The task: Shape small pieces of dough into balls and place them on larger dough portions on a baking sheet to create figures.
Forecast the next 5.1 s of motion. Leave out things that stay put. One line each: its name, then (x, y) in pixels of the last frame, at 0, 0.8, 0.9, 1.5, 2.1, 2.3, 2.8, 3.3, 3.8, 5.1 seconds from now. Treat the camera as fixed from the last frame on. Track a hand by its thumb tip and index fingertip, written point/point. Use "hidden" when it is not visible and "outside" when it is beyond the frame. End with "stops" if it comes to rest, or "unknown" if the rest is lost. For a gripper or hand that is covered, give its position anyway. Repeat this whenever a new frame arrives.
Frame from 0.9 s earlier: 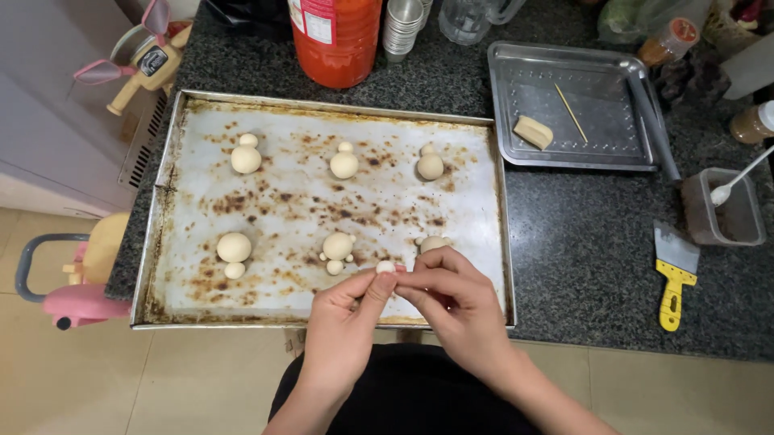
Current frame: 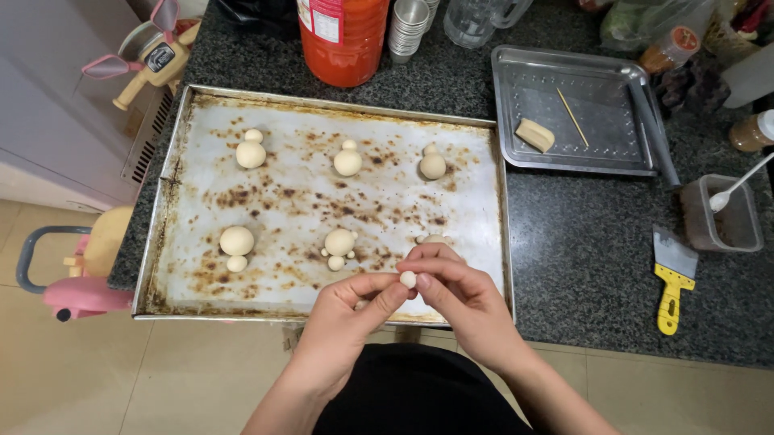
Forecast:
tiny dough ball: (408, 279) (404, 294) (402, 293) (314, 238) (325, 231) (326, 232) (328, 233) hidden hidden (295, 222)
lump of dough: (362, 304) (314, 271) (310, 268) (285, 250) hidden hidden hidden (324, 249) (279, 265) (196, 273)
left hand: (405, 286)/(415, 282) (395, 287)/(410, 295) (392, 286)/(407, 293) (316, 243)/(314, 233) (321, 232)/(326, 227) (323, 234)/(328, 229) (319, 230)/(329, 230) (317, 231)/(330, 223) (259, 248)/(290, 248) (203, 274)/(235, 264)
right hand: (419, 282)/(399, 270) (397, 303)/(399, 289) (396, 301)/(399, 289) (412, 293)/(414, 260) (420, 303)/(422, 276) (416, 304)/(419, 276) (414, 308)/(415, 285) (392, 277)/(385, 271) (284, 278)/(281, 250) (264, 256)/(280, 226)

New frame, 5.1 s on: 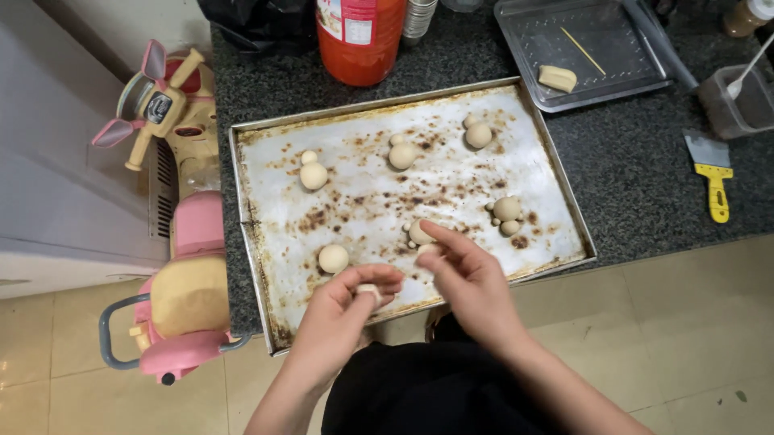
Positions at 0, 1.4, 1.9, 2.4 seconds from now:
left hand: (375, 293)/(397, 275) (400, 266)/(402, 253) (400, 260)/(410, 262) (407, 264)/(406, 248)
right hand: (422, 260)/(420, 230) (417, 265)/(404, 259) (419, 265)/(413, 261) (425, 264)/(415, 263)

